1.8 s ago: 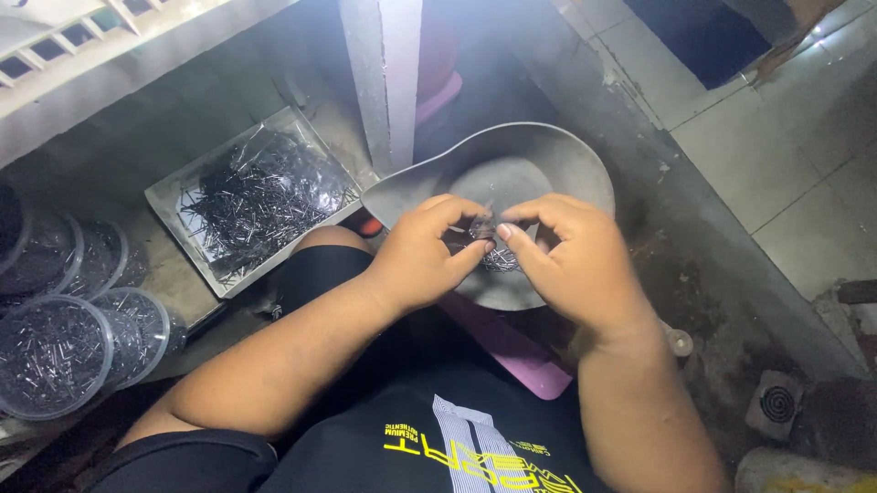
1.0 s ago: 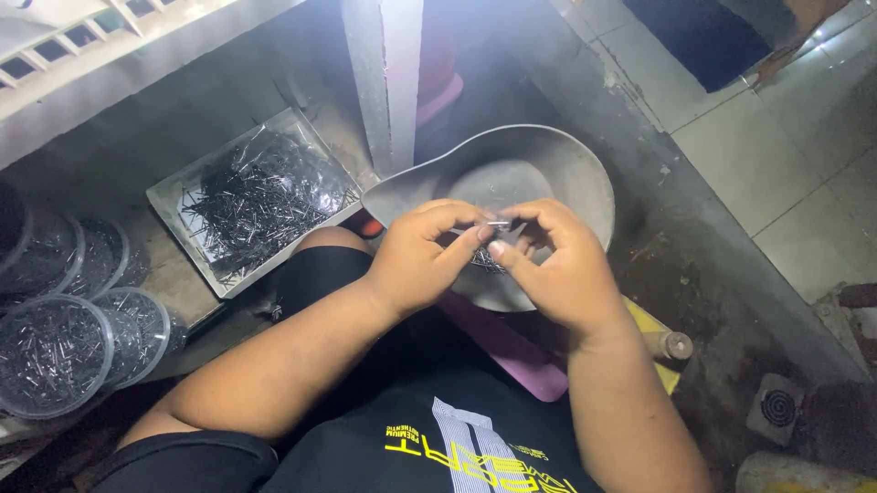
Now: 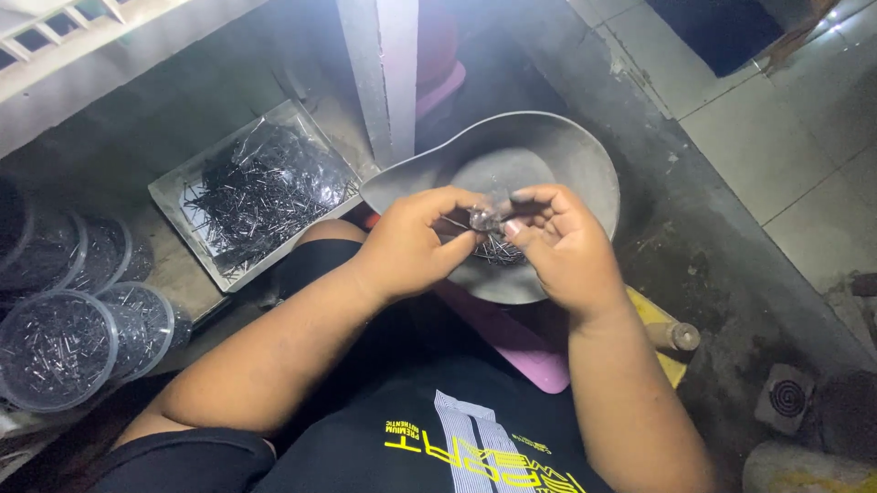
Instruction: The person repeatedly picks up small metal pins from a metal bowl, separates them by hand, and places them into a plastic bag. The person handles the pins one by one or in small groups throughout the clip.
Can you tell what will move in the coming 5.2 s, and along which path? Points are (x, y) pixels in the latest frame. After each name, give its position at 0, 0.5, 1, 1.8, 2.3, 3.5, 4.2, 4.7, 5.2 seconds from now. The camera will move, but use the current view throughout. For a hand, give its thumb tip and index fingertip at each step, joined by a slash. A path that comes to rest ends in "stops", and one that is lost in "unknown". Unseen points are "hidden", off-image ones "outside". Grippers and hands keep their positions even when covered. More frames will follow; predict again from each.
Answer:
small clear plastic bag of pins: (485, 216) (458, 211) (466, 216) (470, 217) (479, 219) (482, 217) (485, 223) (483, 224) (477, 219)
pinch of metal pins: hidden hidden hidden (529, 211) (526, 212) (528, 182) hidden hidden hidden
left hand: (480, 232)/(490, 205) (462, 226)/(460, 203) (471, 226)/(477, 200) (470, 227)/(481, 199) (473, 236)/(493, 191) (478, 236)/(495, 187) (481, 241)/(503, 194) (486, 240)/(487, 220) (468, 228)/(473, 202)
right hand: (509, 227)/(518, 196) (493, 261)/(503, 254) (493, 261)/(503, 256) (535, 207)/(530, 203) (537, 207)/(528, 208) (535, 188)/(525, 176) (529, 232)/(512, 204) (529, 231)/(527, 221) (500, 265)/(498, 245)

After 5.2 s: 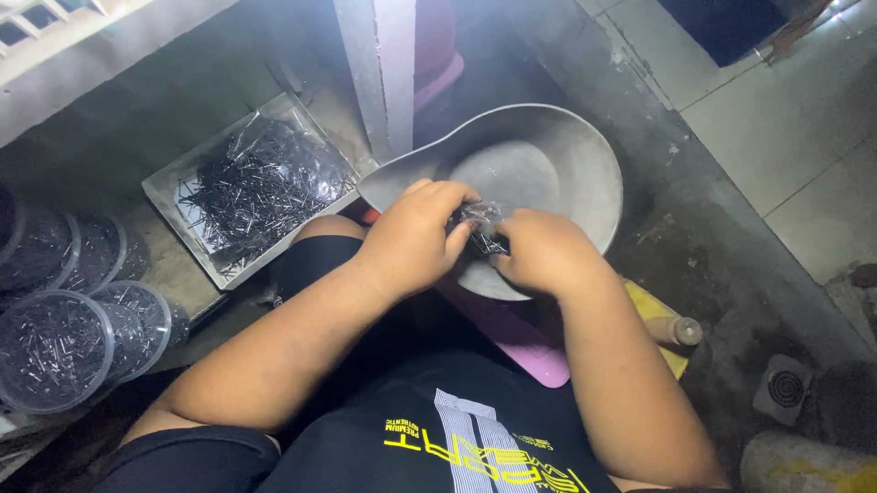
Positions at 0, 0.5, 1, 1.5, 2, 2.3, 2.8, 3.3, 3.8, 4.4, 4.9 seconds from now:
small clear plastic bag of pins: (477, 215) (479, 214) (479, 209) (489, 212) (490, 213) (488, 212) (491, 213) (494, 213) stops
left hand: (468, 225)/(472, 198) (470, 224)/(474, 198) (470, 224)/(478, 194) (479, 228)/(488, 196) (477, 230)/(487, 197) (477, 230)/(485, 195) (479, 233)/(489, 196) (478, 235)/(490, 197) (483, 233)/(494, 193) stops
right hand: (499, 262)/(498, 241) (493, 244)/(489, 243) (549, 197)/(547, 192) (543, 193)/(530, 198) (536, 193)/(532, 189) (540, 195)/(534, 192) (537, 206)/(531, 195) (539, 207)/(527, 195) (540, 204)/(527, 193) (555, 195)/(554, 185) (534, 202)/(536, 183)

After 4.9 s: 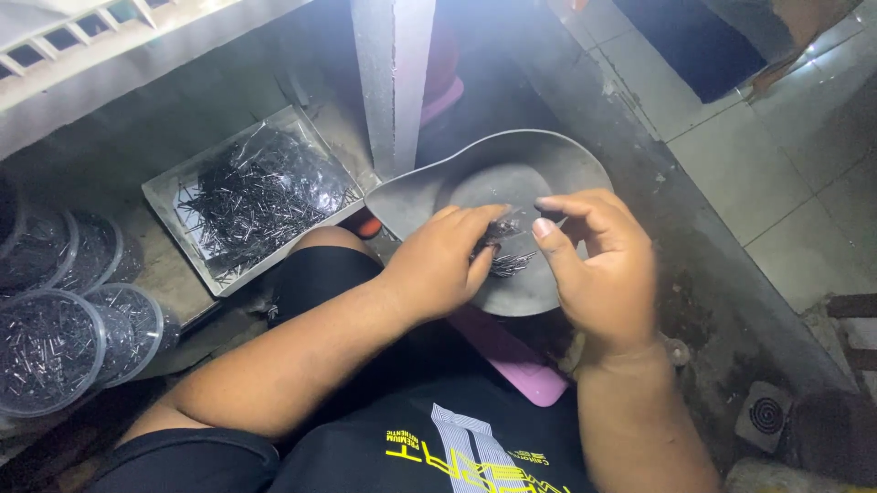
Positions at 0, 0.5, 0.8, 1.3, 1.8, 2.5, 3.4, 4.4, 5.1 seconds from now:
small clear plastic bag of pins: (503, 227) (500, 234) (502, 236) (512, 231) (515, 230) (472, 226) (476, 228) (485, 223) (488, 229)
pinch of metal pins: hidden hidden hidden hidden hidden hidden (519, 234) (537, 220) (528, 220)
left hand: (491, 249)/(503, 209) (494, 256)/(505, 198) (503, 252)/(505, 221) (501, 245)/(505, 220) (508, 253)/(513, 215) (473, 237)/(482, 212) (475, 236)/(483, 214) (475, 235)/(495, 200) (482, 239)/(497, 207)
right hand: (538, 218)/(539, 201) (516, 244)/(517, 223) (521, 237)/(527, 219) (529, 232)/(530, 225) (527, 237)/(534, 208) (500, 278)/(506, 265) (518, 239)/(518, 233) (552, 231)/(542, 210) (540, 222)/(533, 206)

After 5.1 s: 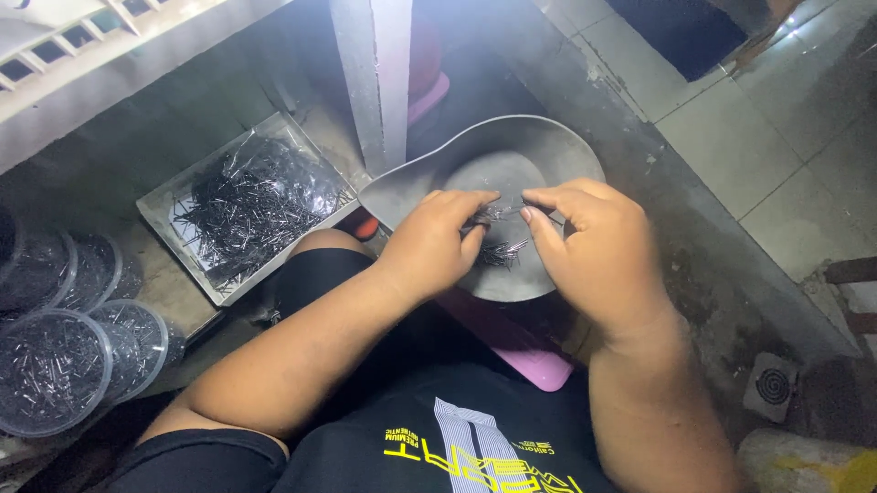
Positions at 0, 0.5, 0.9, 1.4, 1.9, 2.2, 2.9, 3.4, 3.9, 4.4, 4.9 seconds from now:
small clear plastic bag of pins: (484, 218) (487, 218) (494, 224) (499, 229) (503, 231) (502, 231) (498, 221) (499, 216) (484, 214) (474, 209) (466, 208)
pinch of metal pins: (522, 204) (532, 193) (546, 191) (551, 197) (547, 201) hidden hidden hidden hidden hidden hidden
left hand: (479, 228)/(491, 196) (483, 230)/(492, 200) (494, 238)/(505, 206) (500, 242)/(508, 213) (501, 245)/(511, 215) (506, 246)/(515, 216) (498, 241)/(491, 219) (489, 220)/(496, 211) (484, 225)/(491, 209) (481, 221)/(488, 196) (476, 217)/(480, 197)
right hand: (534, 205)/(526, 190) (542, 195)/(530, 179) (561, 193)/(542, 173) (564, 200)/(542, 182) (549, 191)/(558, 175) (534, 199)/(540, 189) (509, 226)/(512, 209) (499, 242)/(506, 205) (510, 231)/(512, 208) (498, 264)/(505, 251) (502, 248)/(511, 253)

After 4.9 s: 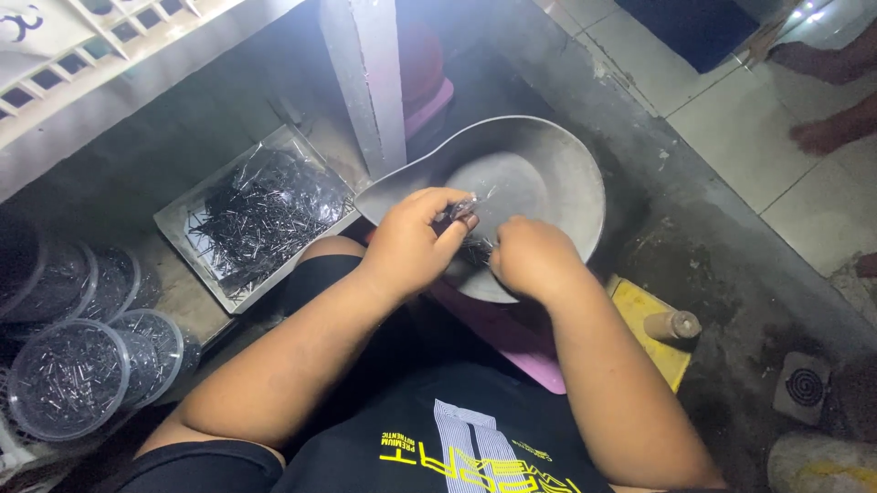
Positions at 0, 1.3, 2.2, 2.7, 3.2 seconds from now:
small clear plastic bag of pins: (459, 211) (469, 220) (472, 223) (478, 226) (485, 224)
pinch of metal pins: hidden (518, 213) (514, 237) (510, 218) hidden
left hand: (468, 219)/(472, 199) (474, 237)/(476, 205) (472, 238)/(474, 216) (480, 243)/(483, 222) (490, 242)/(490, 203)
right hand: (498, 250)/(509, 254) (537, 224)/(541, 221) (528, 251)/(552, 253) (513, 231)/(526, 219) (506, 227)/(502, 210)

